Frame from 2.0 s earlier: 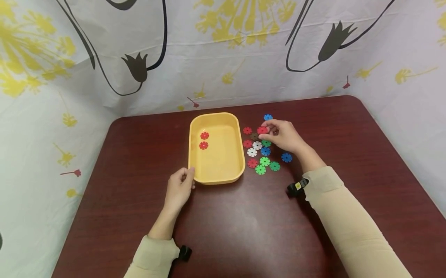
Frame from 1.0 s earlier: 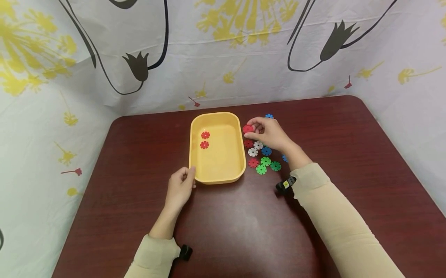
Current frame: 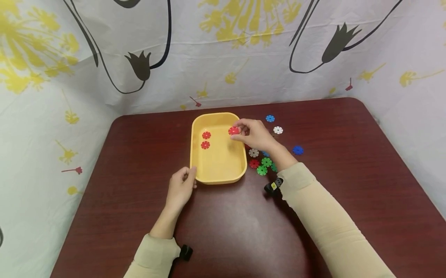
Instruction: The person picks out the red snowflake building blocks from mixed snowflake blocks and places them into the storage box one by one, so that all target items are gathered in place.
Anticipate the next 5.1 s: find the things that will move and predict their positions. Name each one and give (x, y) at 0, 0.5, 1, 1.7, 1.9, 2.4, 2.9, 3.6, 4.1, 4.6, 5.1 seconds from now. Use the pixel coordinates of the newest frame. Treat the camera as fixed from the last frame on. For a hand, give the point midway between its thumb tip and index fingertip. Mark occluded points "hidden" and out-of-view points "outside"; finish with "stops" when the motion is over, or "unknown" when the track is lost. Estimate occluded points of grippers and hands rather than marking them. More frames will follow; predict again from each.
red snowflake block: (234, 130) (226, 131) (214, 136) (207, 143) (207, 149) (207, 152) stops
right hand: (236, 132) (228, 133) (216, 138) (209, 146) (209, 152) (209, 155) (209, 153) (207, 145) (216, 138) (229, 130) (241, 126)

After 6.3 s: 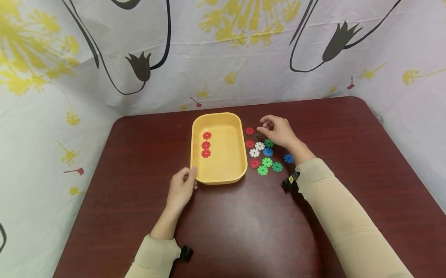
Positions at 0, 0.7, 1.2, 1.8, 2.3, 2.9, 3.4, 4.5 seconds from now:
right hand: (263, 126) (268, 130) stops

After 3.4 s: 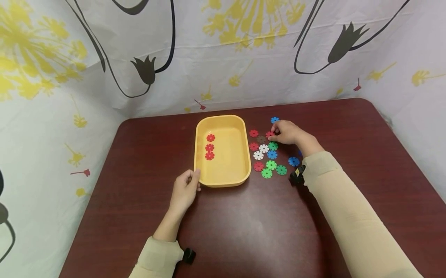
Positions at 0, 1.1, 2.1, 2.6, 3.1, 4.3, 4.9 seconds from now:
red snowflake block: (270, 135) (271, 132) (262, 124) (254, 124) (247, 127) (236, 132) (229, 136)
right hand: (274, 136) (273, 134) (264, 126) (256, 126) (249, 129) (237, 133) (231, 138)

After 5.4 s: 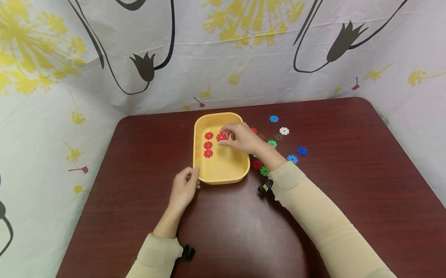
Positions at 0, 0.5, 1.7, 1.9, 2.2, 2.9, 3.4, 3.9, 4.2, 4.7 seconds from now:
red snowflake block: (222, 137) (214, 143) (207, 161) stops
right hand: (223, 139) (215, 146) (211, 161) (210, 153) (217, 136) (235, 121) (246, 119) (253, 121) (255, 125) (255, 130)

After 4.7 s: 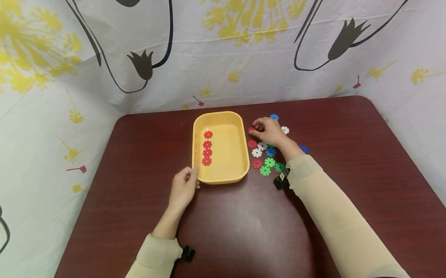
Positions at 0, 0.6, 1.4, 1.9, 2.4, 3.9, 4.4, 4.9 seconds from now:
red snowflake block: (252, 130) (252, 130) (255, 127) (254, 128) (254, 124) (237, 123) (233, 126) (226, 131)
right hand: (255, 129) (256, 130) (257, 128) (256, 128) (256, 125) (238, 125) (234, 128) (229, 132)

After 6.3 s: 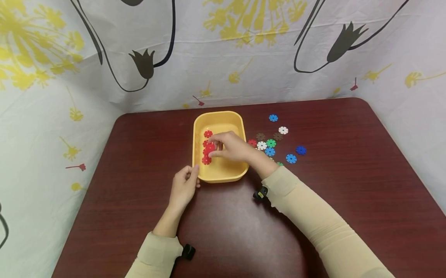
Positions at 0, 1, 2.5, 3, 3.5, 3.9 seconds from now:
red snowflake block: (210, 147) (209, 166) stops
right hand: (212, 150) (211, 171) (233, 133) (244, 131) (253, 137) (254, 142)

